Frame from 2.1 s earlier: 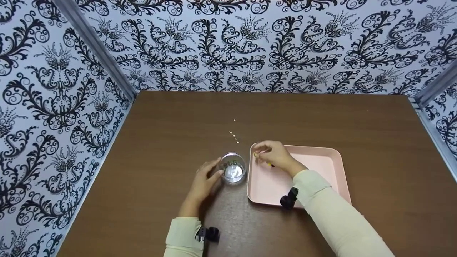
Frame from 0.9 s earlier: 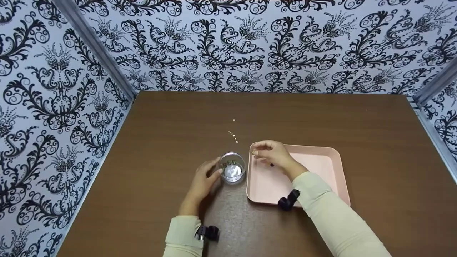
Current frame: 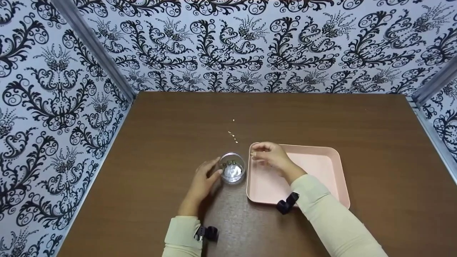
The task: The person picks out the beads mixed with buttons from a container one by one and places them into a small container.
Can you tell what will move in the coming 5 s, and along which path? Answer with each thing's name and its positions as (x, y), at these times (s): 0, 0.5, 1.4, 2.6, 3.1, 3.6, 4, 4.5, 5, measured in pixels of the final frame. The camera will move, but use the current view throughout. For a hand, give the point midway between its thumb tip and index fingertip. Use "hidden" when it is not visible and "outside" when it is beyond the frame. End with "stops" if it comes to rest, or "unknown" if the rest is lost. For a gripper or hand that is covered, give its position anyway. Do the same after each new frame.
yellow-green bead: (253, 153) (252, 153) (251, 152) (241, 153) (237, 155) (235, 158) (233, 159) (232, 161) (231, 162)
right hand: (253, 154) (252, 153) (251, 152) (242, 155) (240, 157) (237, 159) (235, 160) (232, 163) (232, 165)

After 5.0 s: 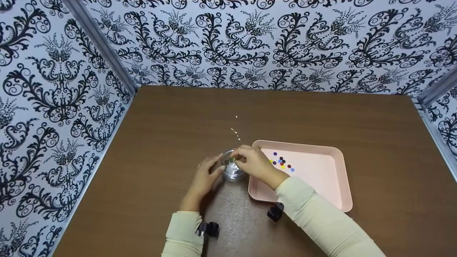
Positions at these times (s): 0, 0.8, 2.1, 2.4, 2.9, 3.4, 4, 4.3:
right hand: (234, 162) (229, 161) (240, 151) (242, 147) (247, 142) (252, 138) (256, 138) (260, 137)

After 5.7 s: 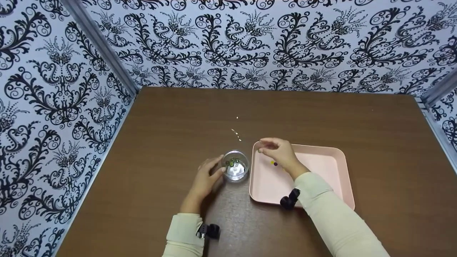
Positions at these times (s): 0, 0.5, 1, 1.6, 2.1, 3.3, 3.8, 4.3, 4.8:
right hand: (262, 148) (260, 151) (260, 153) (259, 153) stops

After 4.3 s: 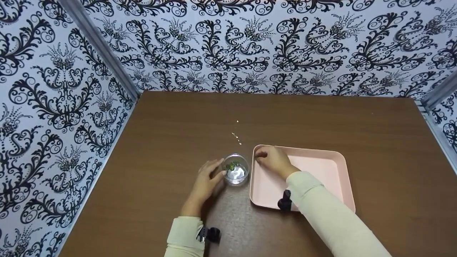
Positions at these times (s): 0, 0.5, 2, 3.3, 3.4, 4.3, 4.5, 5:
green bead: (256, 158) (256, 158) (258, 158) (257, 154) (257, 154) (252, 155) (250, 155) (245, 156)
right hand: (258, 160) (258, 160) (260, 160) (258, 156) (258, 156) (254, 157) (252, 157) (247, 158)

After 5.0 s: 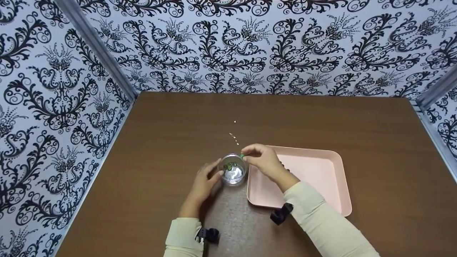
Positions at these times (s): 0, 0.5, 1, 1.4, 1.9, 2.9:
green bead: (242, 156) (238, 156) (234, 158) (232, 159) (231, 162) (231, 166)
right hand: (244, 158) (239, 158) (235, 161) (233, 163) (232, 165) (231, 168)

